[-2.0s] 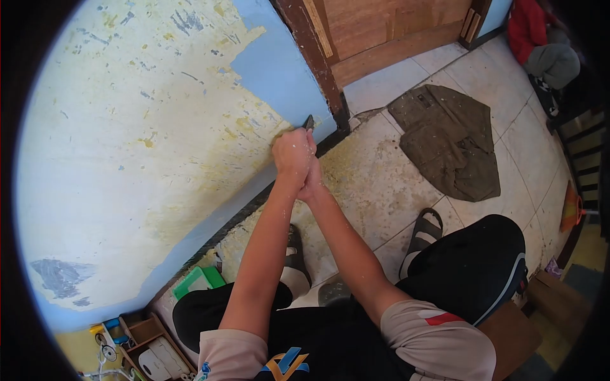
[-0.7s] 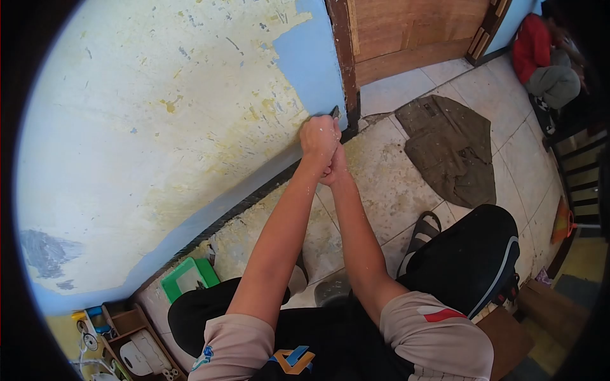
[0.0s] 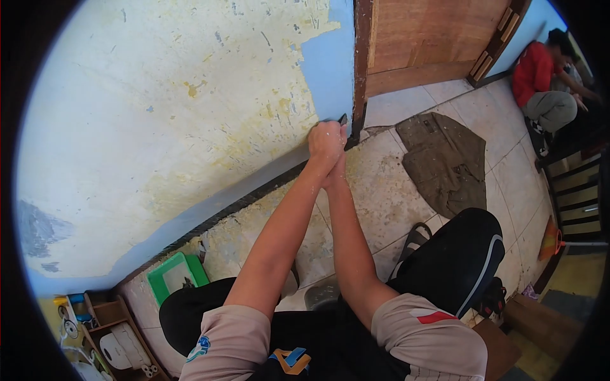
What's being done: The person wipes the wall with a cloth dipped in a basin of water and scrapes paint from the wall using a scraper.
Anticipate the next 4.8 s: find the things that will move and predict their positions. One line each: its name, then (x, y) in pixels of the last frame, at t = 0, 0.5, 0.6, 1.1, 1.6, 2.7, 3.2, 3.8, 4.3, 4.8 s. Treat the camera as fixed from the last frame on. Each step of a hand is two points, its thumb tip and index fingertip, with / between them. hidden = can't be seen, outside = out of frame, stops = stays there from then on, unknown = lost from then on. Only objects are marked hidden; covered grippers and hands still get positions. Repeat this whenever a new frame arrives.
metal paint scraper: (342, 121) (346, 120) (342, 125) (340, 136) (343, 136) (338, 138) (336, 138) (331, 143) (325, 145) (321, 148)
left hand: (344, 127)/(336, 134) (349, 126)/(340, 136) (345, 131)/(336, 141) (344, 138)/(337, 151) (343, 133)/(348, 146) (332, 136)/(341, 145) (331, 138)/(338, 148) (325, 142)/(334, 152) (323, 140)/(333, 150) (320, 142)/(327, 146)
right hand: (347, 133)/(326, 135) (353, 130)/(332, 133) (349, 135)/(328, 139) (346, 146)/(345, 167) (348, 147)/(347, 165) (340, 148)/(337, 162) (338, 147)/(337, 163) (333, 152)/(335, 166) (329, 157)/(331, 168) (324, 159)/(328, 171)

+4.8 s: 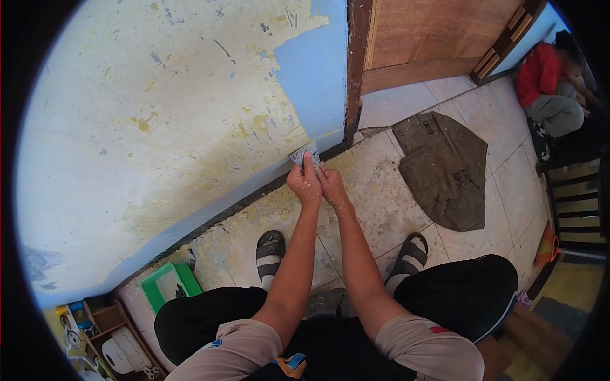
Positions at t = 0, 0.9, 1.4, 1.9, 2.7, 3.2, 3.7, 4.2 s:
metal paint scraper: (309, 157) (307, 152) (304, 152) (302, 145) (303, 152) (302, 153) (301, 148) (300, 144)
left hand: (307, 154)/(316, 157) (305, 150)/(315, 159) (305, 144)/(313, 152) (302, 139)/(309, 147) (305, 147)/(306, 152) (304, 147)/(309, 152) (304, 143)/(308, 149) (302, 139)/(308, 146)
right hand: (313, 168)/(318, 181) (314, 163)/(319, 177) (310, 159)/(316, 177) (309, 153)/(312, 173) (313, 160)/(313, 181) (311, 161)/(312, 180) (311, 157)/(312, 178) (310, 155)/(313, 176)

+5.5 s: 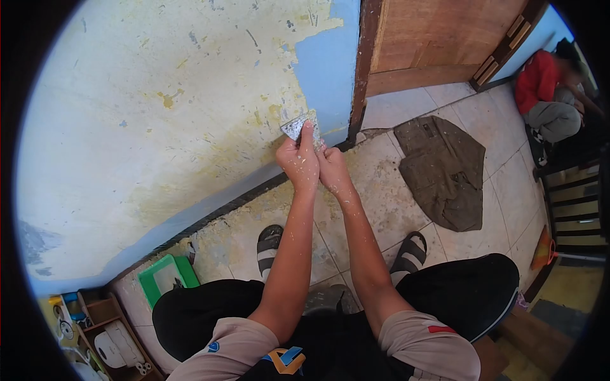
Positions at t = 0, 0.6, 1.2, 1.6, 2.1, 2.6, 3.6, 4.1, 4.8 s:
metal paint scraper: (303, 129) (298, 108) (304, 127) (304, 119) (301, 109) (290, 100) (300, 123) (298, 109) (279, 47)
left hand: (307, 123)/(312, 131) (302, 103)/(308, 113) (308, 122)/(313, 127) (307, 114)/(312, 122) (305, 102)/(311, 110) (292, 91)/(302, 110) (299, 118)/(311, 134) (297, 106)/(306, 120) (278, 39)/(289, 66)
right hand: (313, 144)/(318, 166) (307, 126)/(316, 150) (317, 141)/(319, 161) (314, 135)/(319, 156) (314, 124)/(317, 149) (304, 118)/(313, 141) (313, 138)/(318, 157) (310, 121)/(311, 152) (294, 69)/(304, 108)

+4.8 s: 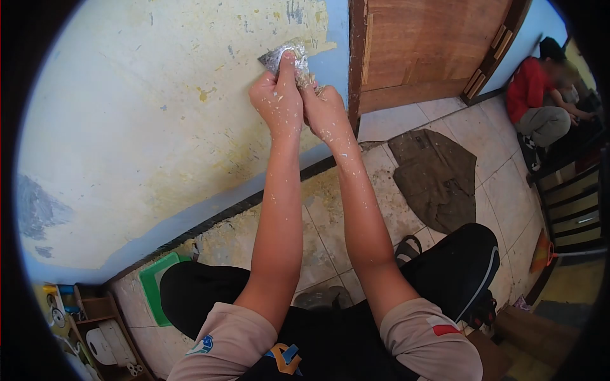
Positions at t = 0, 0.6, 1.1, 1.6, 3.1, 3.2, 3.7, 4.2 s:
metal paint scraper: (289, 63) (301, 114) (305, 117) (296, 89) (292, 103) (292, 102) (284, 60) (301, 108)
left hand: (289, 56)/(296, 77) (301, 113)/(308, 120) (302, 111)/(312, 122) (296, 85)/(304, 97) (298, 99)/(305, 111) (298, 100)/(302, 112) (284, 55)/(293, 75) (306, 106)/(314, 118)
right hand: (299, 80)/(306, 112) (311, 127)/(313, 151) (312, 130)/(316, 150) (305, 104)/(308, 132) (306, 120)/(307, 149) (305, 120)/(306, 149) (296, 83)/(295, 113) (314, 122)/(313, 151)

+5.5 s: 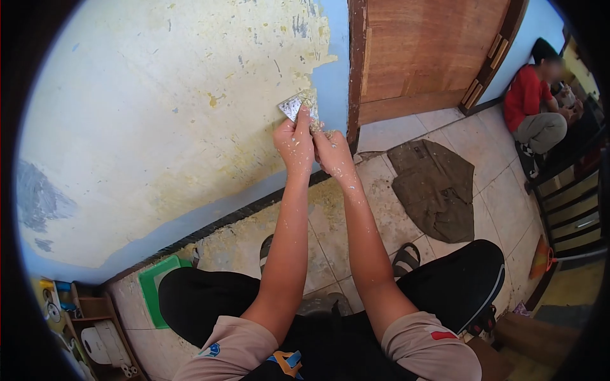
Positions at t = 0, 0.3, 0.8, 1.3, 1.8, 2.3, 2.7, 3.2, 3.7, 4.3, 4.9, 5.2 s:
metal paint scraper: (299, 110) (299, 109) (296, 89) (303, 106) (304, 108) (302, 106) (301, 106) (302, 87) (292, 91) (297, 100) (295, 95) (297, 100)
left hand: (304, 107)/(311, 119) (304, 107)/(309, 120) (300, 88)/(302, 106) (308, 105)/(314, 119) (308, 105)/(314, 119) (307, 102)/(313, 118) (308, 103)/(314, 117) (307, 86)/(314, 101) (294, 88)/(304, 105) (304, 100)/(309, 115) (304, 93)/(306, 110) (304, 100)/(307, 115)
right hand: (313, 124)/(316, 152) (312, 126)/(313, 153) (308, 104)/(310, 132) (315, 120)/(321, 150) (318, 121)/(322, 149) (316, 121)/(319, 149) (317, 121)/(319, 148) (317, 102)/(319, 135) (308, 104)/(312, 132) (313, 117)/(316, 145) (310, 110)/(313, 141) (311, 114)/(315, 146)

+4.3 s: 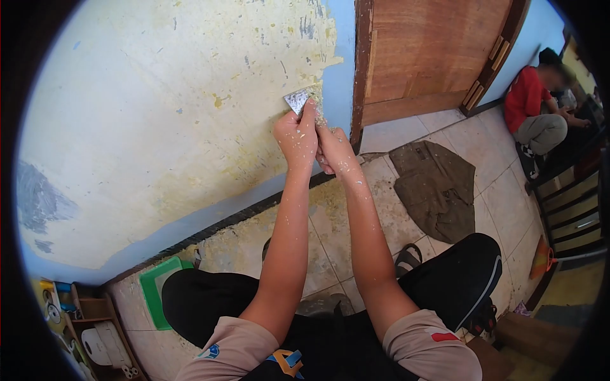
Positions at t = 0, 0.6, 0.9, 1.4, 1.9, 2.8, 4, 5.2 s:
metal paint scraper: (303, 102) (301, 97) (302, 102) (302, 100) (230, 110) (341, 173) (323, 166) (321, 167)
left hand: (310, 101)/(314, 117) (310, 95)/(311, 111) (309, 102)/(312, 116) (308, 98)/(311, 113) (221, 98)/(237, 102) (330, 172)/(332, 177) (319, 160)/(322, 164) (320, 161)/(323, 165)
right hand: (318, 119)/(322, 147) (316, 112)/(318, 143) (316, 115)/(321, 148) (314, 113)/(319, 144) (247, 109)/(275, 136) (350, 182)/(355, 196) (328, 173)/(332, 190) (325, 172)/(326, 191)

